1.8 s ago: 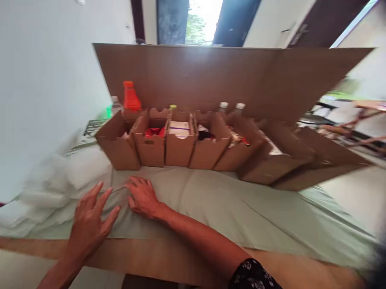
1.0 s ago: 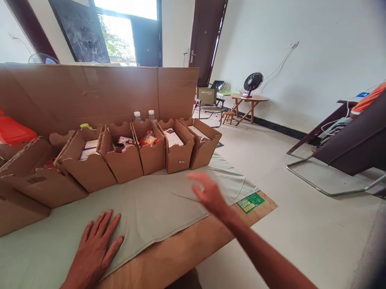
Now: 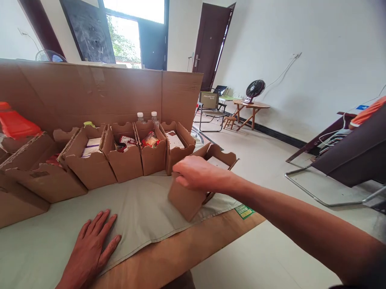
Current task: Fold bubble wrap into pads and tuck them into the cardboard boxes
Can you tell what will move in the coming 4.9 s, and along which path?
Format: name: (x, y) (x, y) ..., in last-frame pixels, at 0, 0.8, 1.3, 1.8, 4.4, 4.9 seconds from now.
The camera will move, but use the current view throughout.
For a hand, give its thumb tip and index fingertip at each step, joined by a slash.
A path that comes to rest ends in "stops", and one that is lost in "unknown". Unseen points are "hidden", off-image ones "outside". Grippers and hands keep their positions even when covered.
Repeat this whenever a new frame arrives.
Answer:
open cardboard box holding a white carton: (202, 183) (155, 184) (126, 184) (135, 180) (136, 171) (136, 171)

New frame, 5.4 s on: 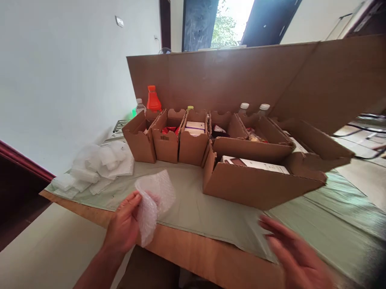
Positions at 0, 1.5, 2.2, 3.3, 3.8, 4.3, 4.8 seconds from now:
open cardboard box holding a white carton: (259, 174) (259, 174) (287, 194) (279, 178) stops
wide bubble wrap sheet: (154, 201) (209, 223) (209, 223) (213, 223) (197, 223) (197, 226) (179, 219)
left hand: (140, 192)/(146, 194) (198, 197)/(194, 176) (234, 212)/(231, 186) (197, 226)/(207, 214) (161, 229)/(168, 215) (169, 217)/(177, 205) (149, 214)/(155, 202)

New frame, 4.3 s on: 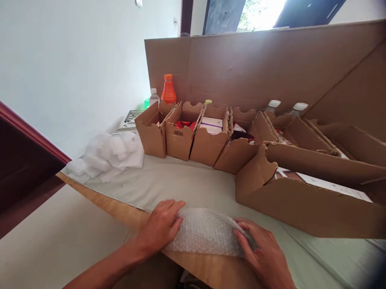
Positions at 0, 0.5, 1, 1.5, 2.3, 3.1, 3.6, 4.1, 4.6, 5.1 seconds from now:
wide bubble wrap sheet: (205, 231) (186, 221) (191, 214) (191, 214) (189, 224) (98, 153) stops
long narrow bubble wrap strip: hidden hidden hidden hidden (161, 167) (157, 167) (161, 172) (196, 199) (189, 201) (195, 209)
left hand: (176, 217)/(184, 206) (156, 212)/(162, 199) (113, 155)/(117, 146) (107, 133)/(110, 133) (188, 221)/(191, 186) (103, 161)/(88, 149) (133, 177)/(129, 164) (163, 239)/(183, 221) (151, 235)/(167, 224) (168, 248)/(180, 237)
right hand: (236, 228)/(234, 225) (203, 203)/(198, 193) (199, 207)/(196, 197) (200, 207)/(196, 199) (204, 217)/(198, 216) (182, 165)/(179, 163) (192, 170)/(188, 167) (223, 173)/(217, 166) (203, 230)/(190, 215) (197, 247)/(189, 243)

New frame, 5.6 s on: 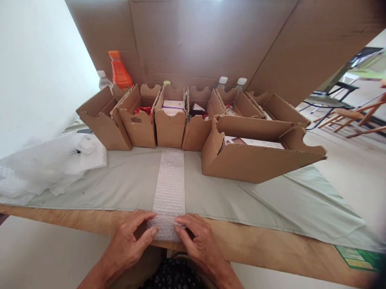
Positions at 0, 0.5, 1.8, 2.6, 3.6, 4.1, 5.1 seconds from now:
long narrow bubble wrap strip: (169, 193) (168, 215) (165, 219) (169, 189) (165, 187) (165, 189) (166, 192)
left hand: (153, 222)/(157, 214) (169, 166)/(177, 163) (167, 176)/(173, 165) (151, 201)/(155, 186) (152, 205)/(156, 201) (152, 215)/(157, 206) (155, 200)/(159, 194)
right hand: (178, 227)/(172, 225) (167, 194)/(166, 178) outside/(165, 272) (186, 226)/(182, 210) (185, 214)/(179, 203) (177, 210)/(168, 207) (181, 211)/(173, 197)

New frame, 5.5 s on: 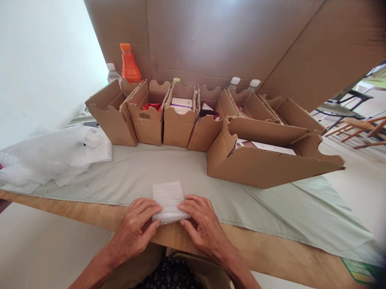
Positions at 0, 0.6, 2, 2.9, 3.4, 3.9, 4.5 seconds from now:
long narrow bubble wrap strip: (169, 202) (166, 192) (187, 214) (254, 136) (240, 141) (239, 142) (235, 146)
left hand: (157, 217)/(164, 209) (149, 200)/(147, 187) (176, 205)/(177, 199) (194, 184)/(197, 187) stops
right hand: (184, 216)/(177, 207) (179, 201)/(173, 193) (203, 229)/(199, 219) (272, 129)/(265, 135) (244, 132)/(241, 134) (238, 132)/(238, 137) (235, 129)/(229, 133)

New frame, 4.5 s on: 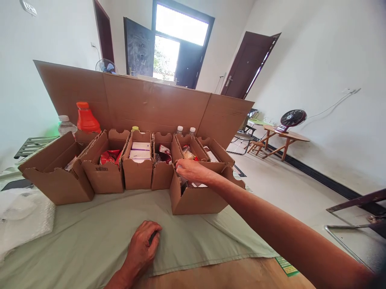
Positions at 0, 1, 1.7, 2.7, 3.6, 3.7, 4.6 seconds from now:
open cardboard box holding a white carton: (204, 192) (204, 192) (204, 192) (207, 193) (178, 202) (175, 200) (212, 207)
long narrow bubble wrap strip: (183, 183) (181, 187) (182, 185) (181, 187) (128, 205) (127, 206) (178, 205)
left hand: (157, 233)/(162, 234) (156, 233)/(161, 234) (157, 234)/(161, 235) (187, 216)/(177, 192) (141, 233)/(127, 206) (143, 232)/(130, 206) (186, 236)/(173, 203)
right hand: (181, 170)/(178, 173) (176, 181)/(176, 186) (184, 185)/(178, 183) (224, 205)/(219, 195) (196, 231)/(197, 205) (196, 226)/(198, 201) (225, 223)/(223, 210)

